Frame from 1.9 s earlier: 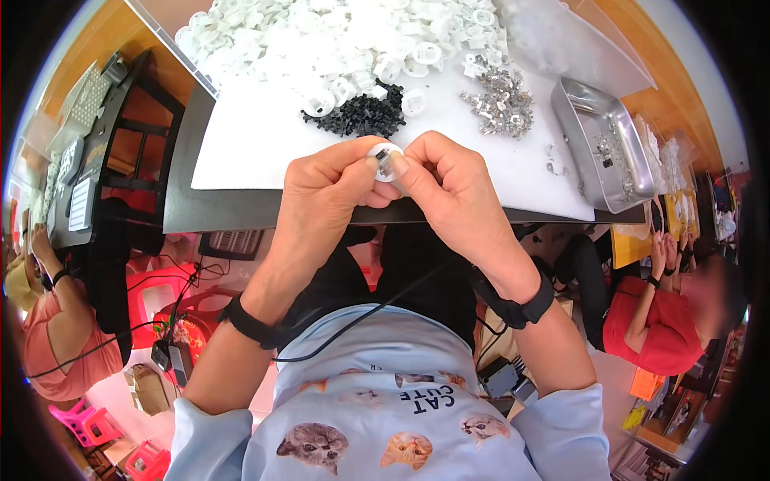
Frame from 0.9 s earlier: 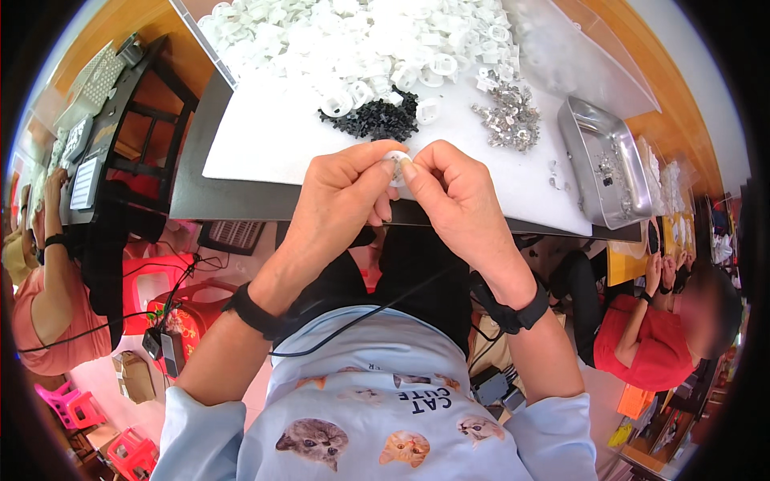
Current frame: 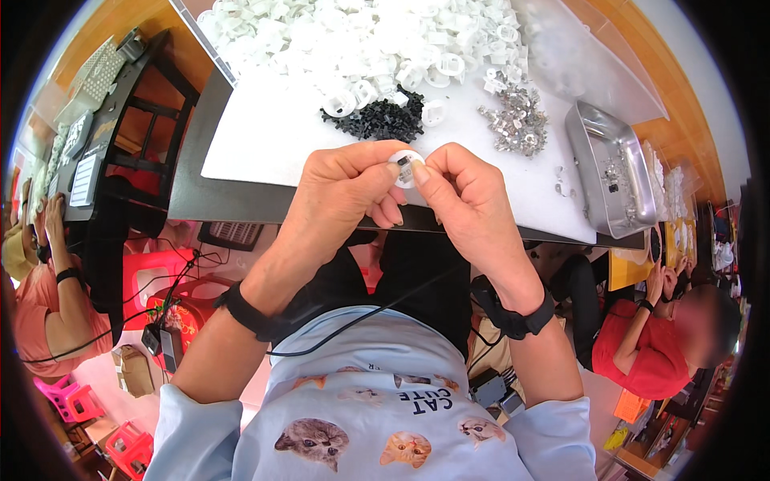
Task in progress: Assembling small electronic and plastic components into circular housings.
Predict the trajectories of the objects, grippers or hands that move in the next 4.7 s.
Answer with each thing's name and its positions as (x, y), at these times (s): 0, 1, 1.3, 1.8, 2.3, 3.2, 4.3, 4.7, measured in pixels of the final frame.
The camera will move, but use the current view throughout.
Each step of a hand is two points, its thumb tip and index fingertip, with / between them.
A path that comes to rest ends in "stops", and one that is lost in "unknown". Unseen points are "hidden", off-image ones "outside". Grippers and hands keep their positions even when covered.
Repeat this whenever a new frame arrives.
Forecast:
white round plastic housing: hidden hidden hidden hidden hidden (430, 154) (440, 172) (432, 173)
left hand: (392, 168)/(409, 156) (396, 179)/(412, 145) (398, 187)/(413, 154) (394, 177)/(415, 172) (400, 181)/(419, 173) (406, 174)/(415, 140) (417, 143)/(440, 159) (414, 153)/(435, 154)
right hand: (417, 169)/(431, 191) (429, 161)/(436, 187) (424, 167)/(438, 194) (613, 25)/(607, 32) (459, 68)/(480, 81) (448, 143)/(455, 166) (460, 165)/(459, 187) (538, 159)/(537, 160)

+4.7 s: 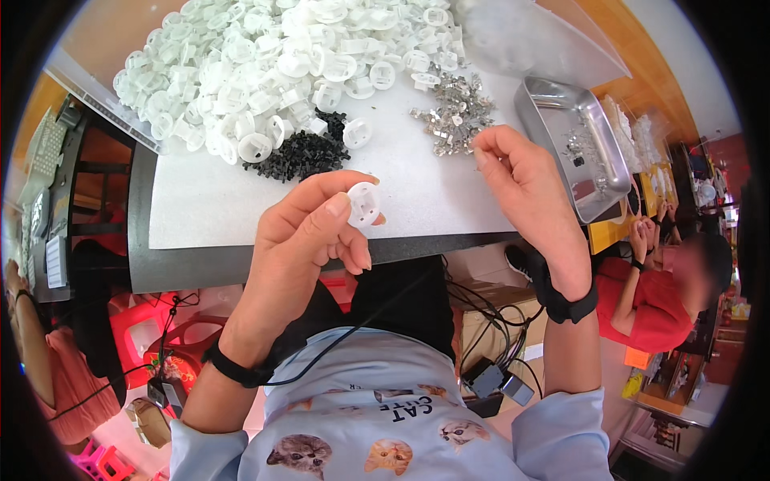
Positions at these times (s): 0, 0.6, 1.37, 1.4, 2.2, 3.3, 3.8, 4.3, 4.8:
small silver metal contact: hidden hidden (421, 148) (423, 153) hidden (426, 171) (423, 176) (400, 180) (373, 185)
right hand: (486, 154)/(486, 155) (458, 158)/(454, 146) (446, 149)/(444, 144) (446, 152)/(444, 145) (434, 167)/(431, 166) (441, 174)/(445, 167) (442, 184)/(440, 172) (444, 185)/(453, 180) (386, 192)/(393, 193)

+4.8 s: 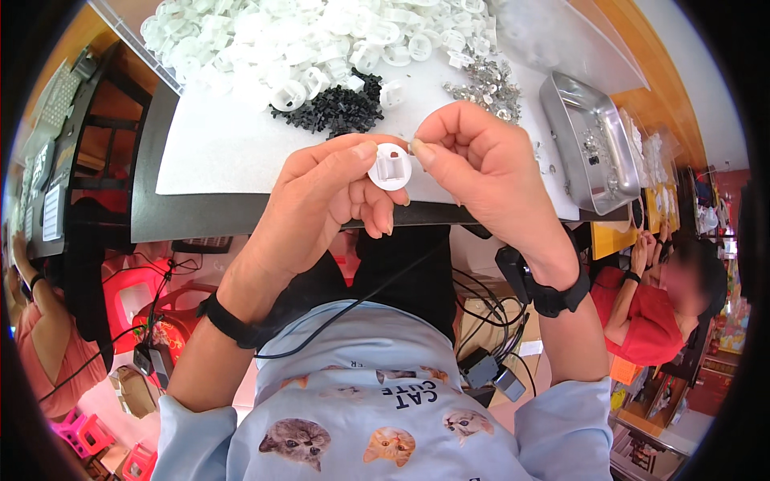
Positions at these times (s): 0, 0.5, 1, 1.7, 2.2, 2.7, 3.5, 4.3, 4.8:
white round plastic housing: (390, 166) (385, 158) (384, 157) (386, 158) (383, 159) (385, 160) (381, 153) (387, 167) (394, 191)
small silver metal contact: (408, 144) (431, 151) (450, 157) (408, 148) (382, 153) (382, 160) hidden hidden hidden
left hand: (358, 140)/(402, 147) (358, 134)/(400, 140) (353, 134)/(397, 141) (353, 135)/(393, 150) (354, 132)/(393, 156) (355, 132)/(394, 155) (362, 140)/(389, 138) (371, 154)/(398, 150) (376, 175)/(405, 178)
right hand: (421, 151)/(426, 155) (461, 144)/(471, 147) (469, 161)/(479, 161) (433, 154)/(431, 150) (405, 164)/(401, 160) (416, 197)/(397, 167) (390, 165)/(390, 173) (394, 173)/(400, 183) (417, 96)/(400, 88)

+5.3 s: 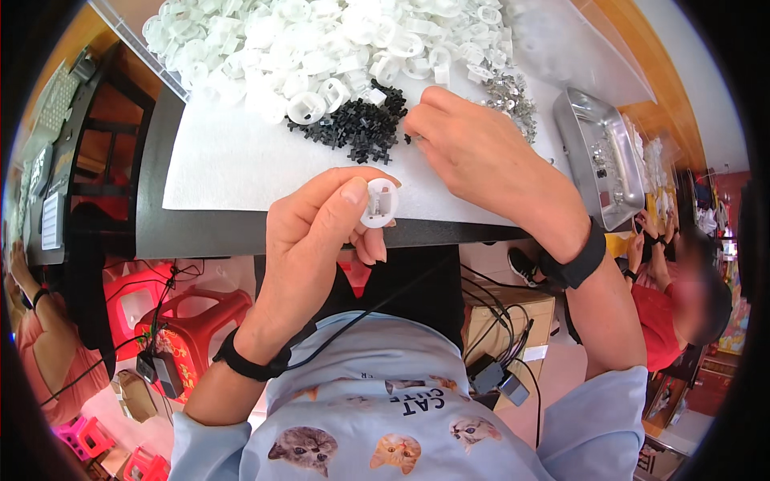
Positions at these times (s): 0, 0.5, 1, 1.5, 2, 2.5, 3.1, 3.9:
white round plastic housing: (378, 202) (373, 192) (367, 188) (372, 186) (370, 181) (366, 179) (367, 177) (365, 186)
small silver metal contact: (375, 203) (372, 193) (365, 189) (369, 188) (368, 182) (365, 180) (366, 179) (364, 188)
small black plastic insert: (408, 138) (402, 137) (408, 142) (414, 146) (413, 148) (415, 155) hidden hidden
left hand: (353, 183)/(390, 186) (340, 165)/(384, 177) (331, 161)/(379, 171) (339, 159)/(384, 171) (341, 155)/(383, 172) (337, 152)/(380, 170) (339, 147)/(378, 165) (340, 133)/(367, 199)
right hand: (434, 139)/(429, 136) (424, 141)/(420, 136) (423, 141)/(421, 139) (426, 149)/(422, 145) (426, 149)/(422, 144) (441, 145)/(428, 135) (421, 153)/(417, 149) (388, 166)/(393, 170)

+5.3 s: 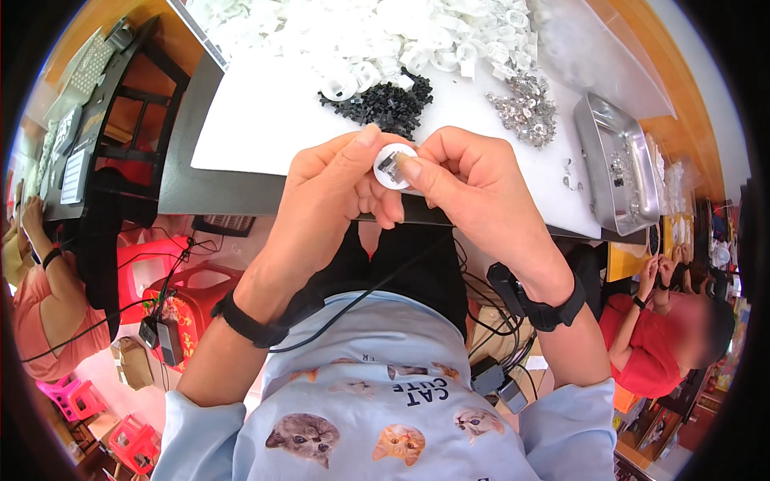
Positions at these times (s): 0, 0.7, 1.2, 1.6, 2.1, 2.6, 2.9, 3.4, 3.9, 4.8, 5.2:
white round plastic housing: (467, 60) (467, 60) (467, 60) (467, 60) (467, 60) (467, 60) (467, 60) (467, 60) (467, 60) (463, 69) (460, 83)
left hand: (368, 136)/(405, 149) (383, 165)/(405, 144) (381, 160)/(403, 143) (384, 159)/(406, 144) (382, 167)/(406, 150) (392, 165)/(409, 146) (389, 161)/(410, 145) (383, 167)/(400, 149) (385, 165)/(401, 147) (409, 188)/(418, 175) (404, 160)/(425, 154)
right hand: (406, 160)/(419, 187) (408, 157)/(427, 182) (405, 158)/(423, 181) (407, 160)/(423, 183) (408, 163)/(421, 184) (410, 167)/(426, 186) (412, 167)/(423, 183) (406, 173)/(416, 185) (408, 171)/(419, 185) (482, 75)/(488, 82) (470, 98)/(479, 99)

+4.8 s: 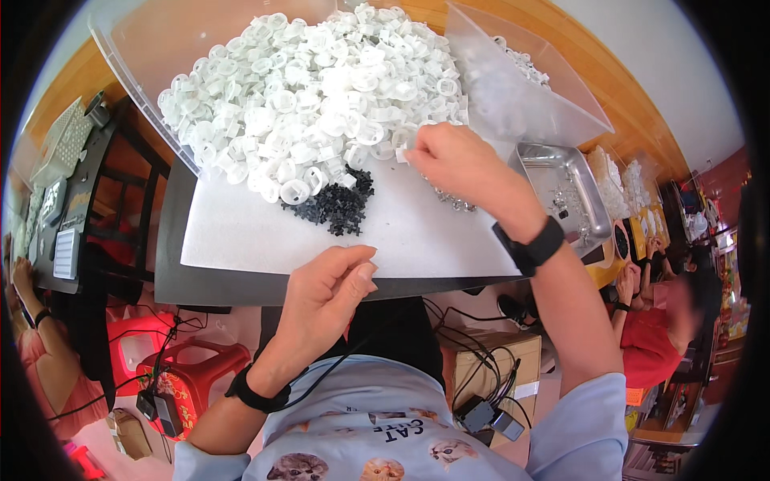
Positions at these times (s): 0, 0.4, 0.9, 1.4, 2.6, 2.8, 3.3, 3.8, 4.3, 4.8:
white round plastic housing: (403, 153) (398, 172) (370, 234) (382, 237) (376, 240) (377, 239) (376, 239) (372, 236) stops
small silver metal contact: hidden hidden hidden hidden hidden hidden hidden (404, 190) (396, 207) (385, 230)
left hand: (365, 271)/(372, 257) (357, 250)/(375, 239) (351, 220)/(382, 217) (368, 237)/(389, 219) (368, 238)/(382, 225) (367, 236)/(382, 225) (367, 237)/(383, 226) (355, 231)/(377, 219) (352, 227)/(376, 216) (347, 225)/(372, 216)
right hand: (420, 154)/(427, 159) (409, 182)/(418, 180) (404, 248)/(404, 230) (400, 239)/(404, 242) (456, 212)/(460, 212) (440, 170)/(446, 171) (424, 167)/(425, 169) (428, 188)/(432, 190) (411, 189)/(421, 189) (402, 234)/(406, 236)

